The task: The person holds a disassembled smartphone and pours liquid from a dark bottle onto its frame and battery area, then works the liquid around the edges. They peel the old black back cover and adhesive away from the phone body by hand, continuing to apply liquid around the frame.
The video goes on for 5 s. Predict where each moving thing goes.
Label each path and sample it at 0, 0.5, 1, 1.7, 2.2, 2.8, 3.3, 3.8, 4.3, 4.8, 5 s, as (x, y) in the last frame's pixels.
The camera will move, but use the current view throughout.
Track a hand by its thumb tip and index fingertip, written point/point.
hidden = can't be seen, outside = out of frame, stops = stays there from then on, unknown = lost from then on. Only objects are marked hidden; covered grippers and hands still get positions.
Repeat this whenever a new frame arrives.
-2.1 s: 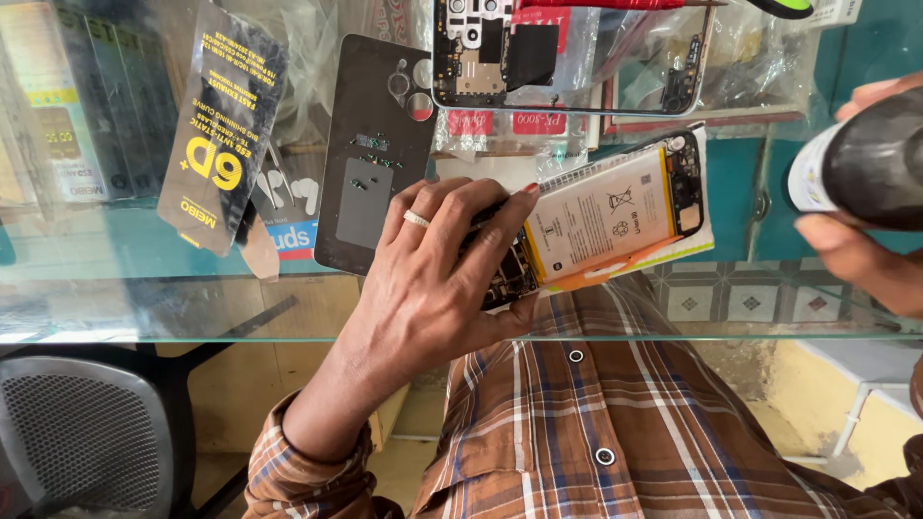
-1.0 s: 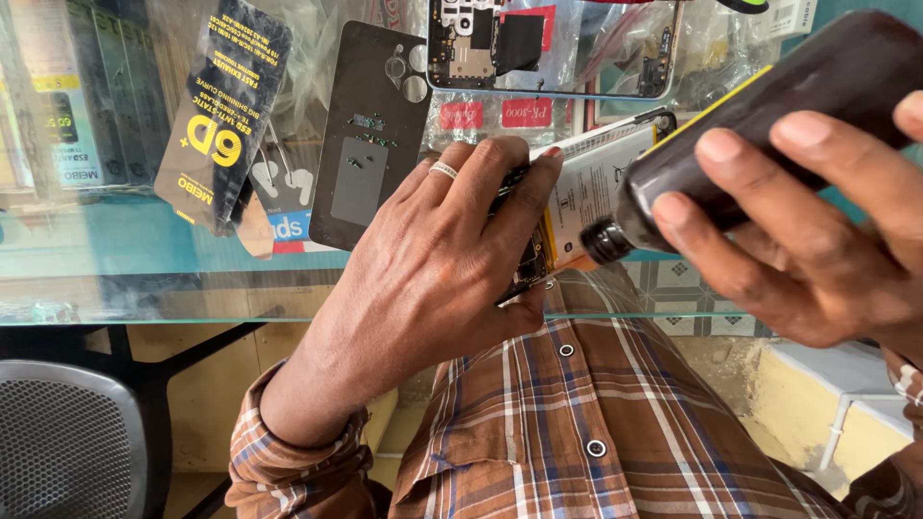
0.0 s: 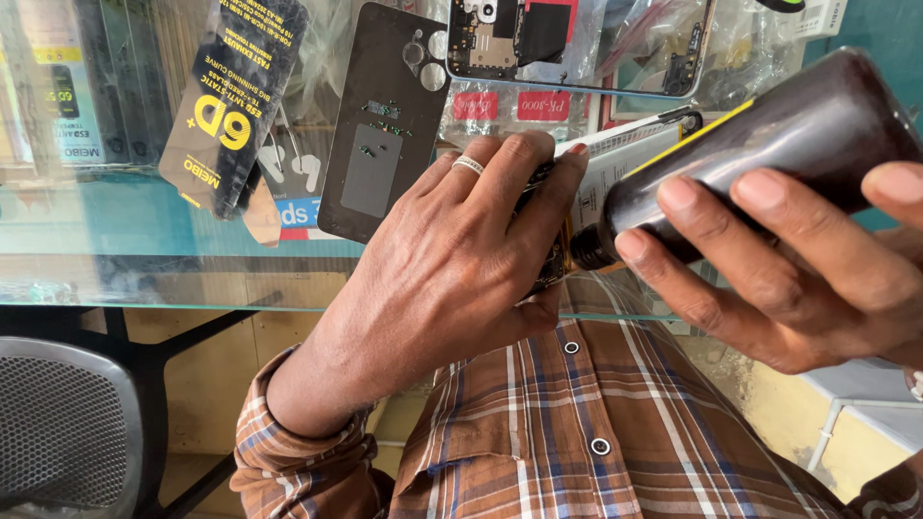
dark bottle with yellow and white label: (750, 161) (802, 99) (787, 102) (807, 98) (836, 90) (853, 86) (854, 94) (880, 90) (844, 94) (787, 127) (761, 126)
opened smartphone body with battery: (580, 202) (588, 216) (584, 225) (586, 222) (594, 220) (590, 211) (586, 214) (580, 202) (582, 199) (574, 216) (573, 223)
left hand: (536, 319)/(566, 151) (540, 302)/(558, 162) (540, 300)/(560, 163) (547, 302)/(556, 164) (550, 302)/(552, 163) (539, 301)/(541, 165) (537, 303)/(537, 169) (532, 278)/(522, 143) (557, 271)/(556, 166) (551, 274)/(554, 196) (558, 270)/(557, 194)
right hand: (689, 255)/(651, 237) (770, 137)/(748, 120) (725, 136)/(713, 135) (742, 128)/(723, 123) (769, 127)/(750, 109) (793, 122)/(778, 93) (795, 124)/(777, 94) (812, 133)/(851, 90) (804, 147)/(853, 83) (728, 170)/(708, 157) (693, 187)/(677, 171)

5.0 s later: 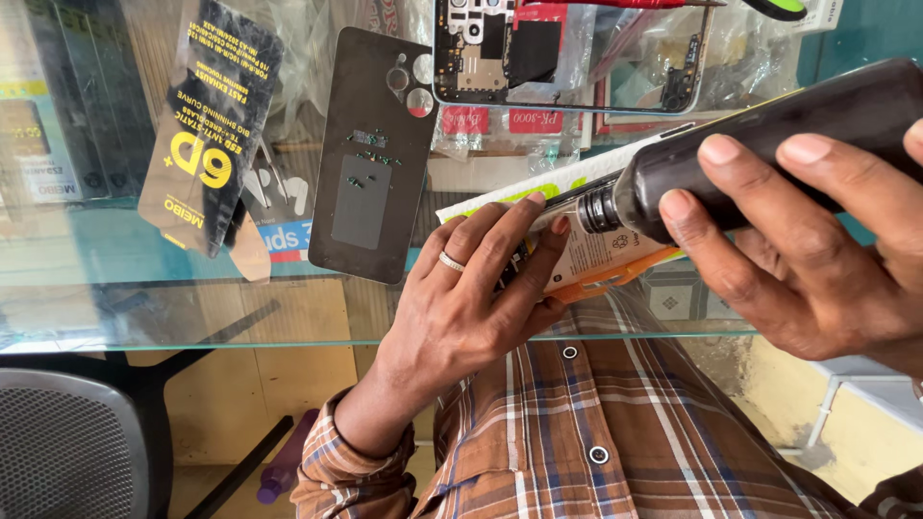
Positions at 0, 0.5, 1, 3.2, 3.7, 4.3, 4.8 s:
dark bottle with yellow and white label: (767, 151) (724, 150) (714, 155) hidden (826, 142) (861, 128) (884, 132)
opened smartphone body with battery: (574, 248) (566, 252) (563, 253) (579, 223) (574, 229) (579, 228) (584, 225)
left hand: (561, 294)/(557, 222) (556, 299)/(554, 235) (554, 285)/(548, 233) (562, 275)/(557, 208) (551, 290)/(556, 219) (552, 287)/(556, 222) (554, 297)/(560, 223)
right hand: (697, 210)/(681, 198) (669, 223)/(642, 206) (656, 242)/(627, 217) unknown

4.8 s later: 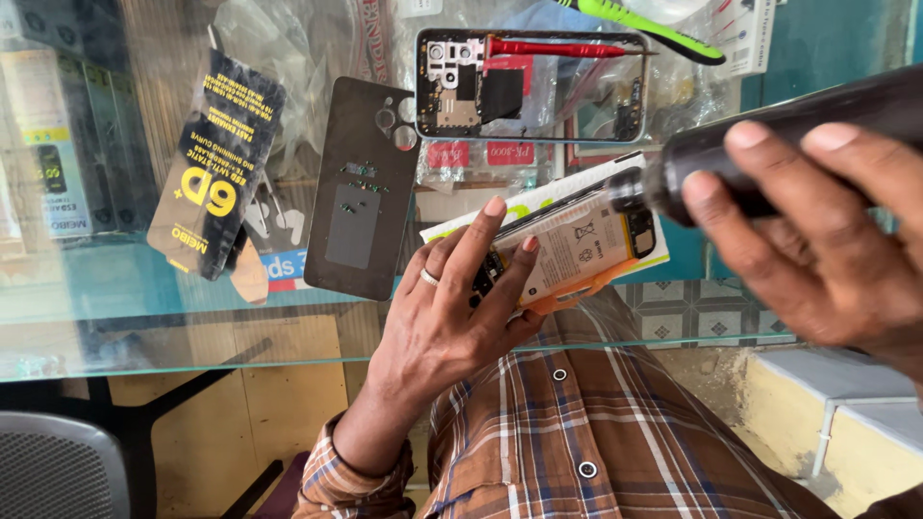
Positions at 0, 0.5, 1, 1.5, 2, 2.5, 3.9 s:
dark bottle with yellow and white label: (793, 150) (659, 182) (649, 186) (649, 186) (646, 179) (662, 170) (798, 164)
opened smartphone body with battery: (554, 245) (552, 268) (548, 271) (549, 272) (550, 257) (557, 251) (550, 254)
right hand: (744, 191)/(697, 174) (627, 255)/(591, 219) (618, 268)/(581, 226) (614, 272)/(577, 228) (618, 239)/(580, 218) (629, 226)/(591, 203) (746, 177)/(704, 172)

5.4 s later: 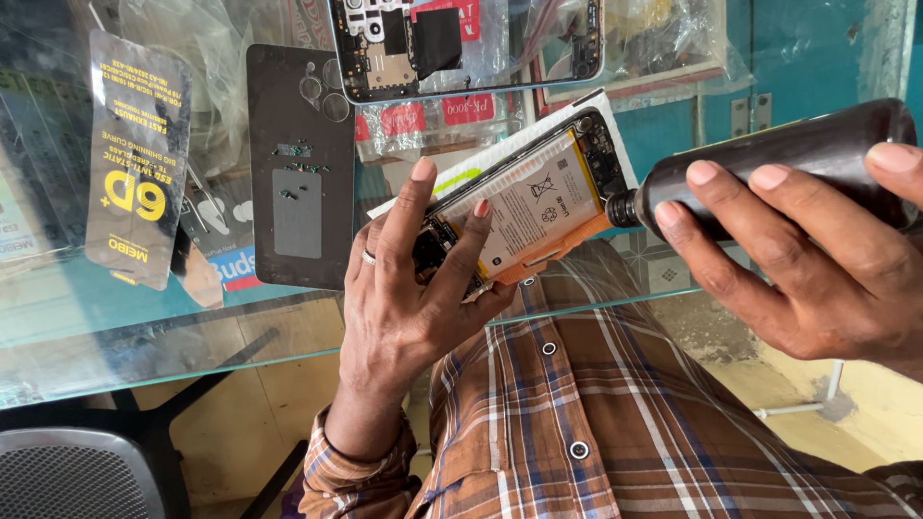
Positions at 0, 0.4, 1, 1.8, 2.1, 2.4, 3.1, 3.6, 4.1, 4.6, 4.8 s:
dark bottle with yellow and white label: (772, 173) (774, 159) (814, 83) (587, 131) (571, 142) (572, 137) (590, 121) (647, 29) (597, 38) (589, 39) (584, 48)
opened smartphone body with battery: (516, 211) (513, 202) (510, 202) (483, 207) (478, 209) (477, 205) (488, 166) (535, 199) (515, 202) stops
flat white and green box: (505, 202) (505, 202) (511, 193) (498, 201) (498, 201) (498, 201) (510, 203) (529, 209) (519, 211) stops
left hand: (502, 278)/(480, 214) (509, 270)/(477, 197) (479, 287)/(383, 201) (475, 278)/(379, 196) (474, 278)/(379, 196) (472, 279)/(376, 196) (496, 274)/(407, 168) (503, 274)/(419, 147) (502, 282)/(389, 149) stops
right hand: (716, 235)/(679, 216) (742, 196)/(693, 184) (769, 140)/(744, 39) (582, 180)/(538, 184) (567, 191)/(518, 190) (570, 184)/(522, 189) (593, 155)/(540, 168) (648, 50)/(589, 48) (588, 82)/(537, 79) (567, 90)/(523, 90) (561, 102)/(518, 95)

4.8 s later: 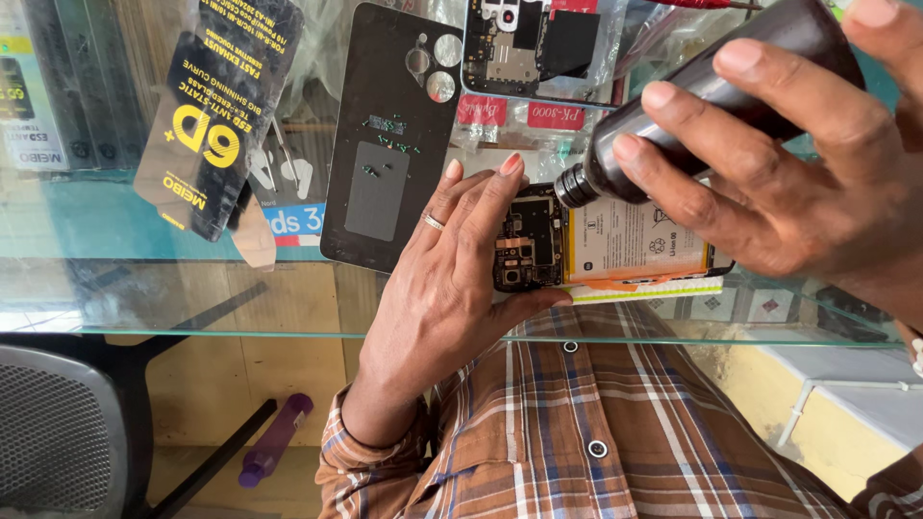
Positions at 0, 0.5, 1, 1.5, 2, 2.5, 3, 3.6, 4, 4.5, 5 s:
dark bottle with yellow and white label: (714, 104) (728, 111) (863, 155) outside stops
opened smartphone body with battery: (609, 236) (612, 236) (616, 232) (617, 235) (604, 230) (596, 229) (615, 293) (567, 272) (562, 270) (578, 309) (600, 304)
left hand: (566, 306)/(506, 164) (568, 307)/(505, 169) (565, 304)/(506, 170) (585, 319)/(596, 276) (566, 316)/(595, 289) (569, 337)/(546, 311) (530, 392)/(534, 200) (543, 287)/(555, 207) (568, 320)/(557, 201) (578, 390)/(604, 267) (582, 378)/(635, 248)
right hand: (669, 146)/(634, 132) (715, 153)/(676, 137) (759, 203)/(852, 91) (818, 215)/(863, 170) (676, 304)/(670, 275) (639, 292)/(682, 227) (636, 365)/(696, 278) (650, 346)/(632, 323) (636, 356)/(635, 339) (634, 349)/(638, 330) (620, 419)/(654, 375)

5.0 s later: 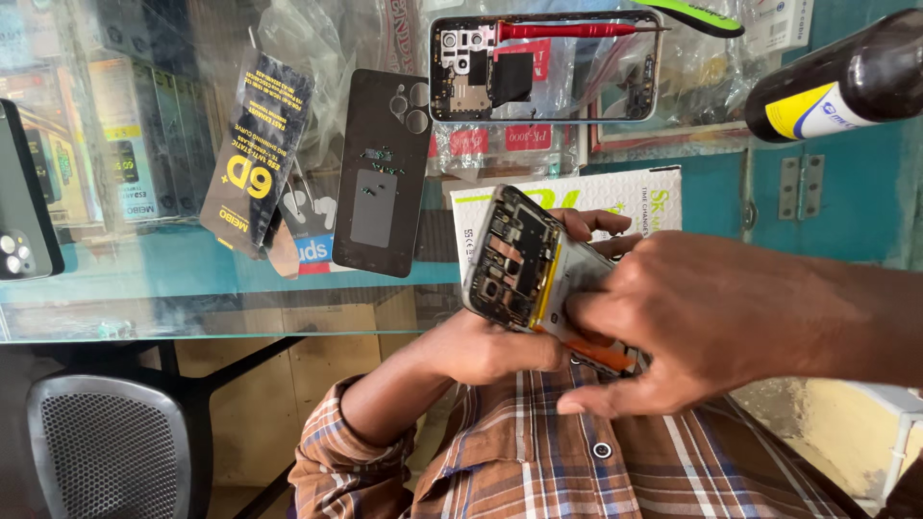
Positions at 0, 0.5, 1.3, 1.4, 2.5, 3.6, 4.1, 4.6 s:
opened smartphone body with battery: (562, 285) (555, 286) (573, 283) (573, 288) (592, 291) stops
left hand: (548, 351)/(583, 229) (568, 323)/(585, 196) (574, 276)/(618, 215) (585, 275)/(621, 222) (602, 281)/(672, 212) (621, 247)/(652, 213) (610, 240)/(645, 209) (604, 251)/(643, 212)
right hand: (593, 395)/(627, 353) (573, 409)/(590, 391) (592, 392)/(641, 363) (592, 400)/(646, 363) (601, 402)/(614, 392) (613, 364)/(616, 365) (613, 358)/(638, 363) (603, 363)/(636, 368)

